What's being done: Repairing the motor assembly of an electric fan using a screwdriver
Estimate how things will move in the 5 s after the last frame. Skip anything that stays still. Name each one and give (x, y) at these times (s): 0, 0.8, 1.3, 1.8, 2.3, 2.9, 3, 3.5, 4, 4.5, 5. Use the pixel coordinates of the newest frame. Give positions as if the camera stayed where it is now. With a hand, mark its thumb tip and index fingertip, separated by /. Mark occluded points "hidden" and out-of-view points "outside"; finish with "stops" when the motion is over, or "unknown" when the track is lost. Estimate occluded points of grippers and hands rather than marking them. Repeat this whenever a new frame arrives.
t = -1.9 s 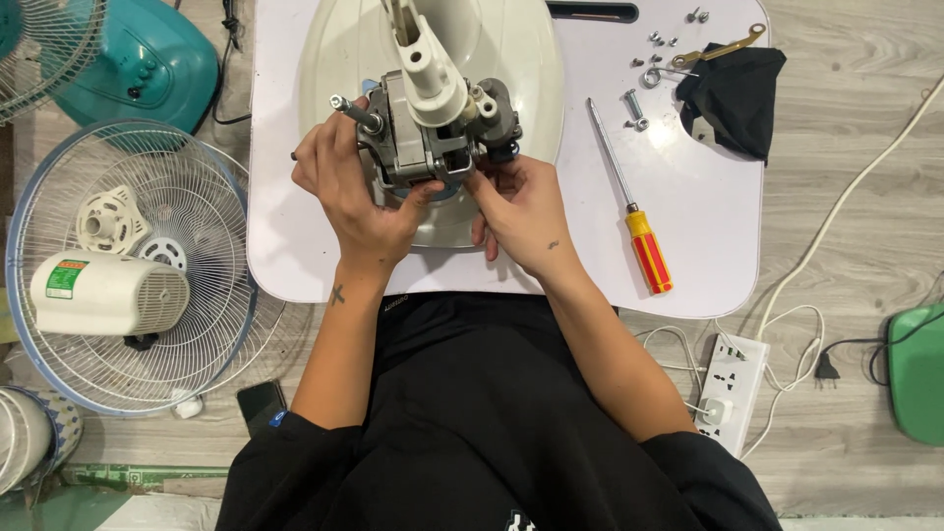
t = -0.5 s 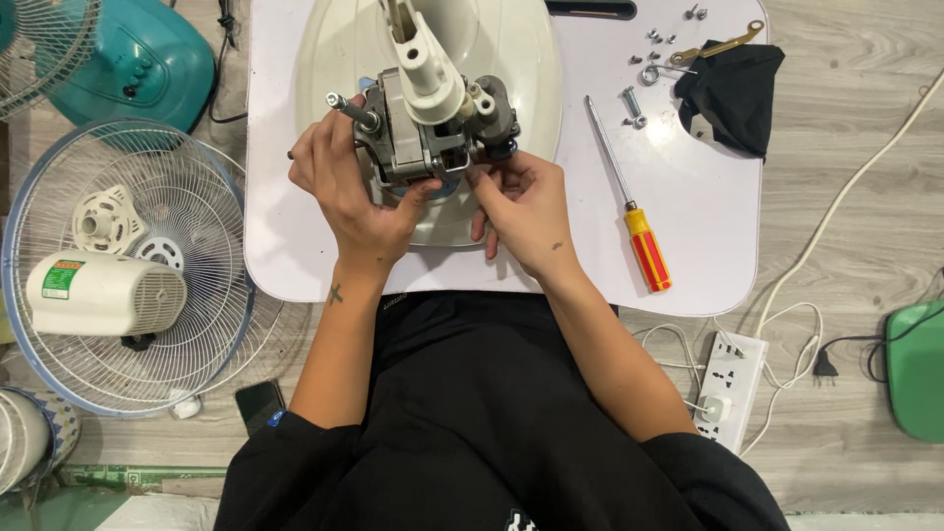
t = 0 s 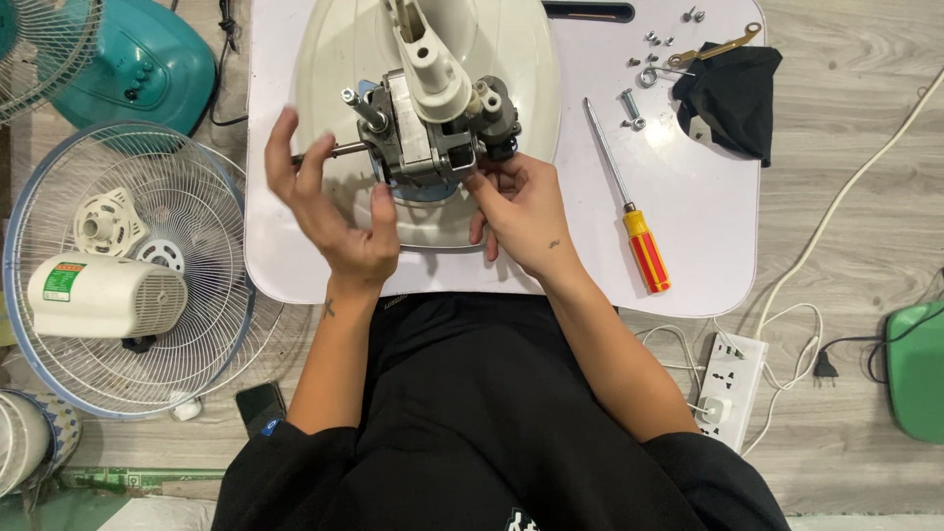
red and yellow screwdriver: (627, 204) (627, 204) (627, 204) (627, 204) (627, 204) (627, 204) (627, 204) (627, 204) (640, 207) (607, 257) (578, 240)
fan motor assembly: (425, 130) (428, 129) (426, 128) (426, 126) (427, 123) (425, 109) (421, 107) (413, 109) (408, 134) stops
left hand: (385, 188)/(333, 134) (441, 218)/(438, 197) (360, 201)/(295, 174) (452, 173)/(376, 89) (442, 169)/(385, 84) (421, 145)/(372, 76) (412, 139)/(367, 75) (390, 123)/(369, 64) (389, 167)/(355, 71) (492, 252)/(502, 231) (487, 209)/(497, 204)
right hand: (465, 178)/(467, 186) (466, 172)/(466, 178) (472, 170)/(467, 172) (470, 164)/(469, 182) (470, 174)/(467, 180) (460, 166)/(460, 170) (458, 166)/(456, 168) (471, 198)/(463, 182) (651, 241)/(662, 210) (635, 290)/(639, 250) (603, 274)/(609, 235)

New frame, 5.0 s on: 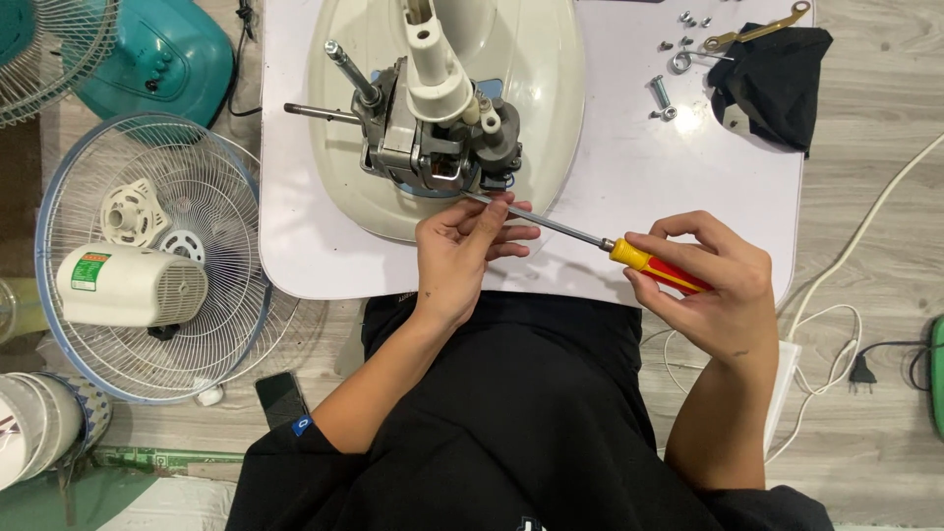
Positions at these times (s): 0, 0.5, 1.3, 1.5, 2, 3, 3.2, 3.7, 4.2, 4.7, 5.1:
left hand: (503, 207)/(515, 201) (499, 204)/(513, 197) (518, 219)/(525, 199) (539, 219)/(549, 211) (545, 218)/(552, 197) (548, 213)/(555, 175) (555, 214)/(569, 186) (557, 211)/(571, 186) (559, 210)/(566, 178) (557, 217)/(555, 154) (563, 217)/(555, 152)
right hand: (625, 276)/(633, 235) (626, 272)/(637, 231) (627, 271)/(650, 222) (622, 280)/(661, 228) (628, 287)/(657, 217) (618, 275)/(623, 214) (624, 270)/(630, 224) (631, 268)/(636, 222) (634, 267)/(652, 216) (633, 278)/(650, 223) (633, 280)/(641, 223)

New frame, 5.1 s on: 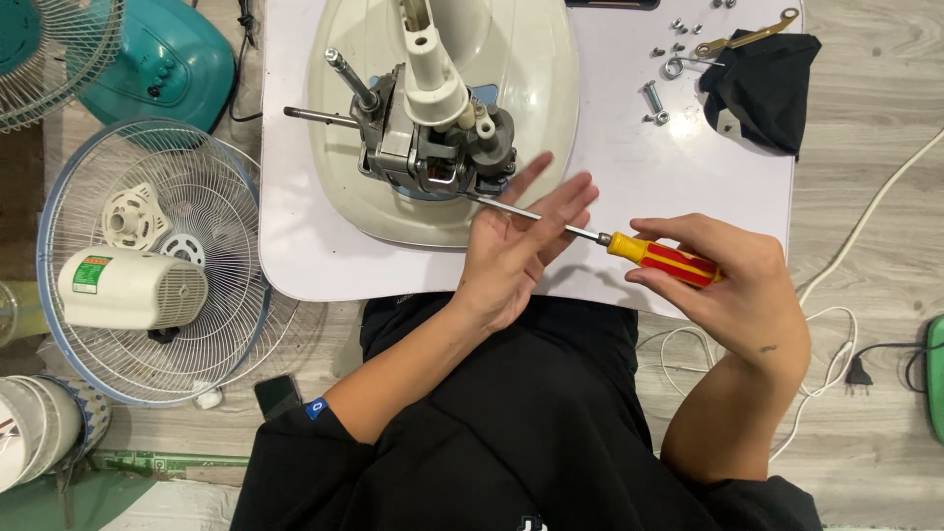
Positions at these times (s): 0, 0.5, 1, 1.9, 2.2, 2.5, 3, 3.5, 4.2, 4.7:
red and yellow screwdriver: (597, 237) (604, 239) (600, 238) (601, 238) (602, 238) (601, 244) (597, 254) (646, 259) (661, 205) (651, 193)
left hand: (560, 220)/(552, 156) (573, 229)/(588, 211) (570, 229)/(572, 178) (570, 231)/(571, 173) (571, 231)/(568, 179) (572, 236)/(574, 183) (561, 229)/(569, 175) (450, 202)/(470, 194) (462, 195)/(470, 183) (468, 188)/(471, 191)
right hand: (629, 281)/(637, 225) (637, 284)/(646, 221) (634, 283)/(639, 218) (628, 283)/(620, 219) (627, 278)/(621, 217) (621, 279)/(620, 219) (609, 289)/(599, 232) (658, 290)/(651, 252) (657, 229)/(671, 197) (649, 214)/(662, 187)

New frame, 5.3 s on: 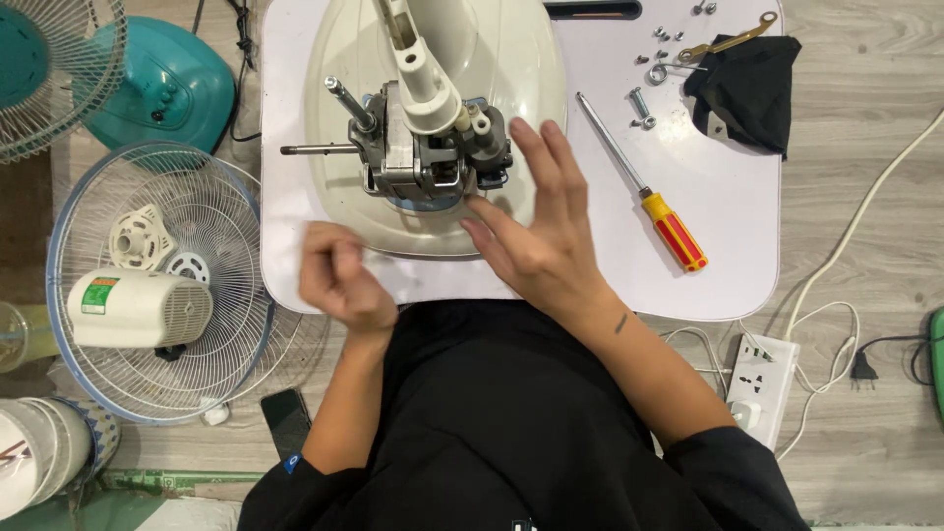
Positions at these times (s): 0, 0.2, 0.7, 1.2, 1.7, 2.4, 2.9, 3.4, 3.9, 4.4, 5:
left hand: (343, 234)/(361, 242) (346, 202)/(245, 154) (353, 206)/(301, 174) (356, 202)/(315, 171) (355, 204)/(315, 172) (357, 203)/(319, 171) (357, 202)/(328, 174) (358, 203)/(333, 174) (360, 203)/(334, 175) (358, 194)/(333, 175) (362, 194)/(336, 175)
right hand: (462, 208)/(472, 201) (452, 195)/(473, 195) (461, 181)/(477, 174) (457, 193)/(472, 175) (461, 180)/(473, 178) (461, 194)/(476, 181) (461, 178)/(475, 176) (459, 180)/(486, 182) (460, 177)/(480, 176) (459, 179)/(478, 180) (459, 182)/(485, 183)

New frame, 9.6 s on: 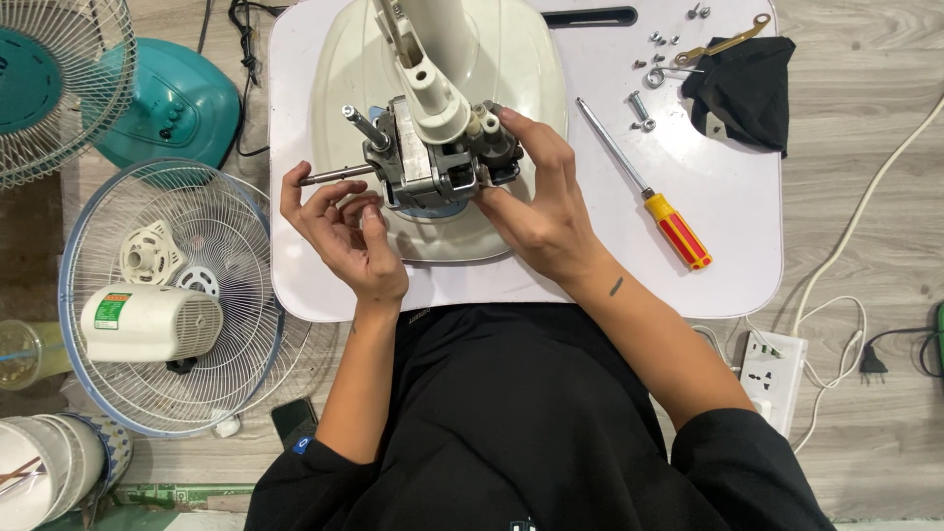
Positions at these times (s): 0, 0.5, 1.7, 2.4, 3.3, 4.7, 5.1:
right hand: (464, 176)/(482, 184) (463, 184)/(482, 187) (462, 176)/(483, 183) (461, 182)/(483, 180) (463, 181)/(484, 183) (707, 179)/(713, 164) (651, 240)/(674, 215)

